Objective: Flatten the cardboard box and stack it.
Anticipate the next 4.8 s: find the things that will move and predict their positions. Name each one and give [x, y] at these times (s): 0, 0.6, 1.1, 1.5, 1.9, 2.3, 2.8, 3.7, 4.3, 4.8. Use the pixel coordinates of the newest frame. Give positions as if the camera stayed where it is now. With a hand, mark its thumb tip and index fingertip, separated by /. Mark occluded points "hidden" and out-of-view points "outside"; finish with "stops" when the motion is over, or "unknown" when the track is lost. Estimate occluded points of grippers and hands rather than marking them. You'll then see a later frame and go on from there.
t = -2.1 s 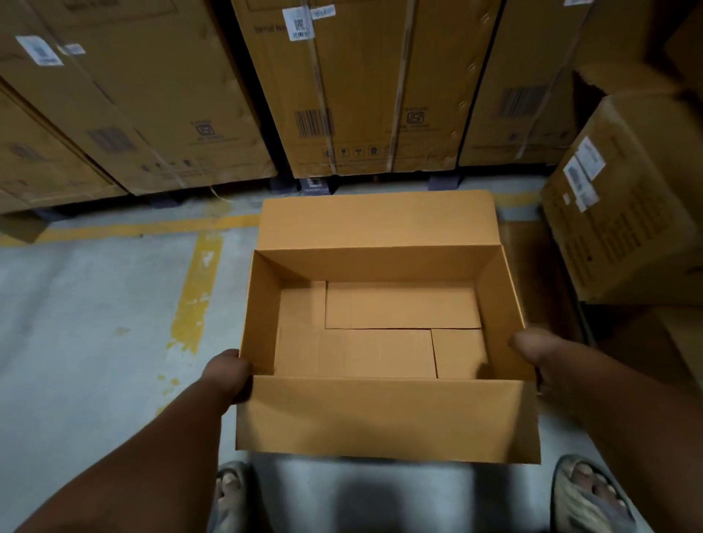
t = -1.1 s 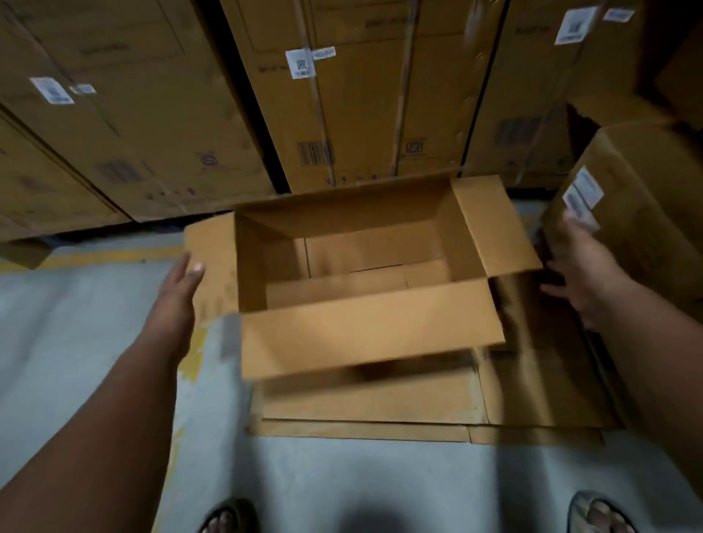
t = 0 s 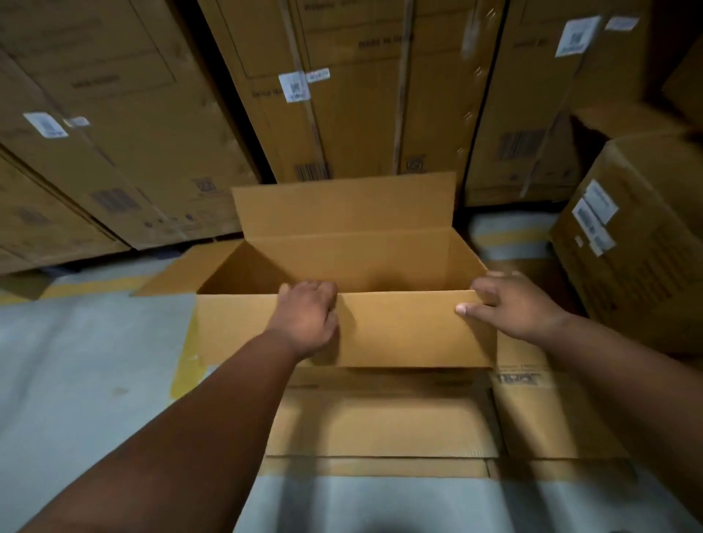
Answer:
brown Crompton ceiling fan carton: [346, 280] [363, 391] [353, 368] [356, 375] [358, 385] [354, 355] [403, 420] [388, 377] [370, 332] [394, 361]
left hand: [331, 307]/[330, 306] [337, 334]/[328, 338] [249, 340]/[204, 319] [241, 432]/[219, 358] [242, 460]/[215, 384] [224, 380]/[208, 363] [324, 385]/[291, 344] [405, 456]/[405, 375] [396, 404]/[423, 325] [393, 422]/[425, 367]
right hand: [456, 308]/[473, 306] [463, 408]/[463, 313] [447, 356]/[477, 290] [464, 344]/[508, 320] [472, 361]/[499, 324] [478, 330]/[495, 289] [507, 355]/[537, 355] [461, 375]/[520, 331] [455, 340]/[511, 260] [460, 384]/[513, 323]

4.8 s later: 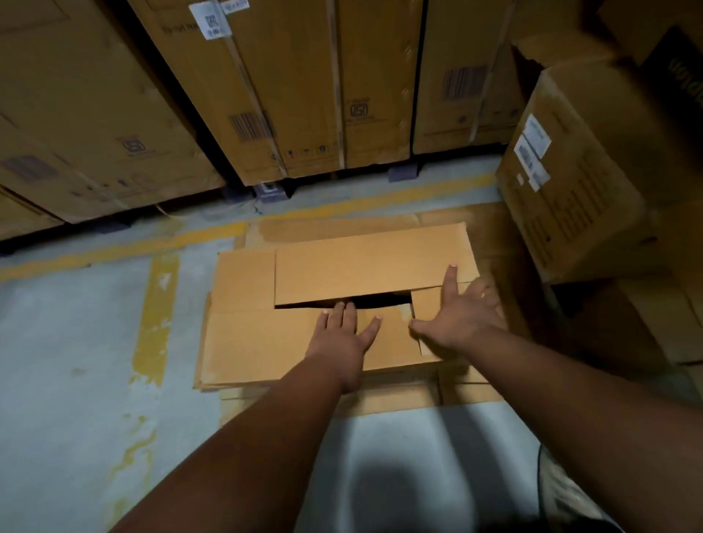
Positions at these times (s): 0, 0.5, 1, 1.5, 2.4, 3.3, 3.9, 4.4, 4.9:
brown Crompton ceiling fan carton: [346, 308] [341, 310] [341, 302] [348, 302] [360, 304] [344, 300] [307, 299] [302, 287] [256, 171]
left hand: [348, 365]/[377, 311] [347, 363]/[375, 317] [336, 359]/[363, 308] [373, 357]/[360, 284] [369, 412]/[374, 347] [207, 336]/[152, 314] [242, 286]/[247, 283] [271, 273]/[287, 287] [211, 196]/[216, 181]
right hand: [408, 323]/[457, 261] [462, 335]/[406, 329] [501, 313]/[486, 310] [505, 332]/[531, 323] [475, 280]/[491, 265] [454, 206]/[462, 199] [347, 257]/[358, 261] [383, 330]/[351, 295] [364, 216]/[330, 165]

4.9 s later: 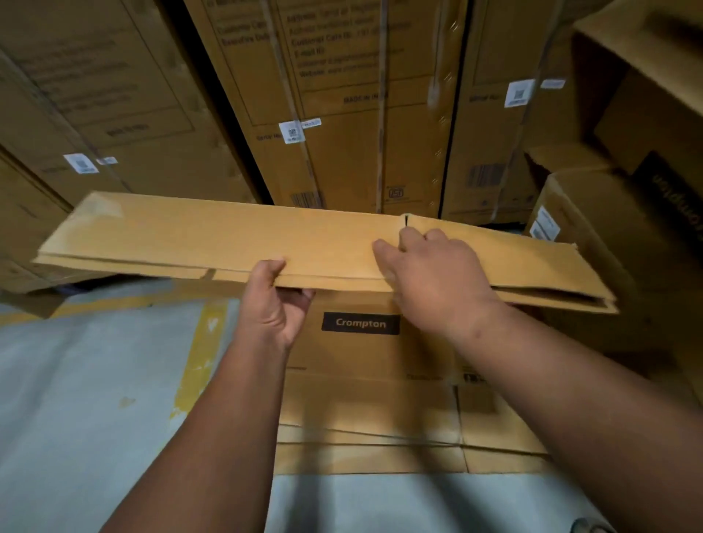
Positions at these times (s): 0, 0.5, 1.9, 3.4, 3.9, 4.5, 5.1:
brown Crompton ceiling fan carton: [335, 253] [373, 368] outside stops
left hand: [287, 262]/[292, 251] [327, 415]/[332, 422] [478, 206]/[451, 200] unknown
right hand: [403, 285]/[379, 246] [441, 430]/[410, 407] [497, 201]/[498, 126] unknown

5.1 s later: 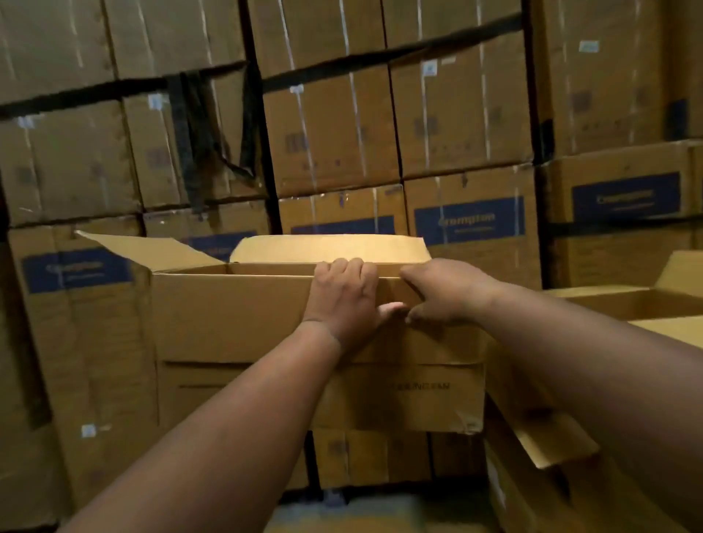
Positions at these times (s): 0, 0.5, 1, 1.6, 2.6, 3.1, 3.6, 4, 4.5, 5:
brown Crompton ceiling fan carton: [319, 330] [341, 434] outside outside outside outside outside outside outside outside
left hand: [403, 299]/[364, 283] [333, 488]/[334, 461] outside outside outside [291, 520]/[263, 522] outside outside outside outside
right hand: [399, 320]/[400, 291] [399, 467]/[403, 456] outside outside outside [447, 506]/[464, 504] outside outside/[452, 532] outside/[456, 529] [457, 522]/outside

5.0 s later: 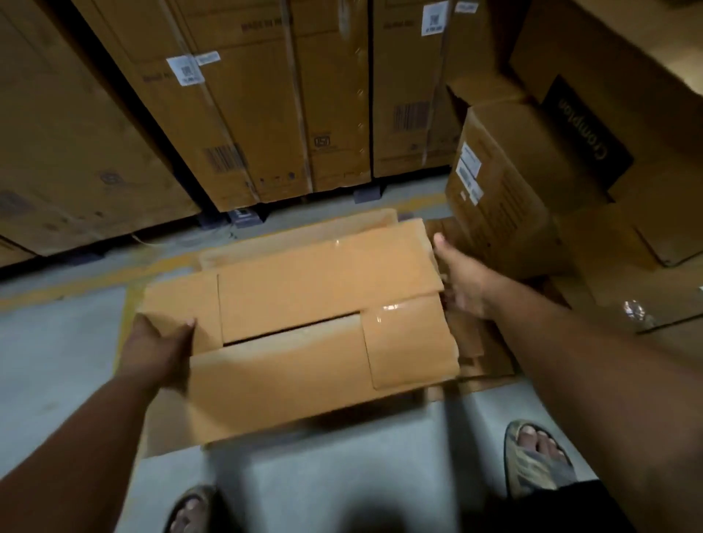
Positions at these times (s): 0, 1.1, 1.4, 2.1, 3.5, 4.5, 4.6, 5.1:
brown Crompton ceiling fan carton: [302, 330] [301, 312] [296, 313] [317, 319] [314, 315] [319, 303] [315, 300] [310, 324]
left hand: [191, 319]/[161, 327] [329, 391]/[339, 311] [331, 380]/[329, 288] [345, 430]/[347, 392] [193, 346]/[205, 371] [227, 297]/[244, 317] [229, 323]/[240, 325] [232, 332]/[246, 325]
right hand: [425, 240]/[424, 262] [358, 321]/[391, 257] [391, 267]/[411, 230] [487, 247]/[492, 212] [362, 252]/[342, 251] [289, 314]/[304, 295] [281, 309]/[301, 284] [256, 344]/[291, 312]

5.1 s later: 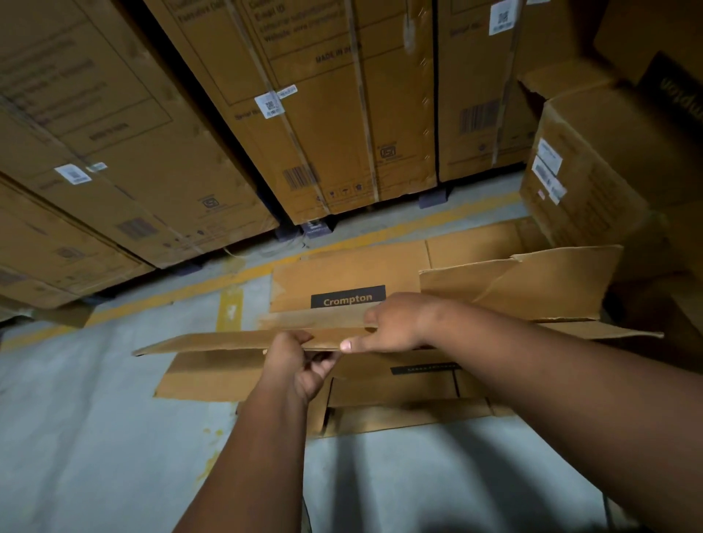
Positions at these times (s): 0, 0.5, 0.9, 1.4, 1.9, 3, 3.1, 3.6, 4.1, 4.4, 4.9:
brown Crompton ceiling fan carton: [384, 330] [313, 219] [354, 285] [370, 311] [380, 306] hidden hidden hidden hidden hidden hidden
left hand: [314, 335]/[326, 329] [254, 234]/[261, 218] [321, 342]/[325, 342] [336, 385]/[341, 383] [346, 359]/[347, 380] unknown
right hand: [339, 347]/[366, 317] [353, 238]/[316, 189] [403, 343]/[382, 316] [416, 376]/[413, 371] [427, 366]/[424, 348] unknown

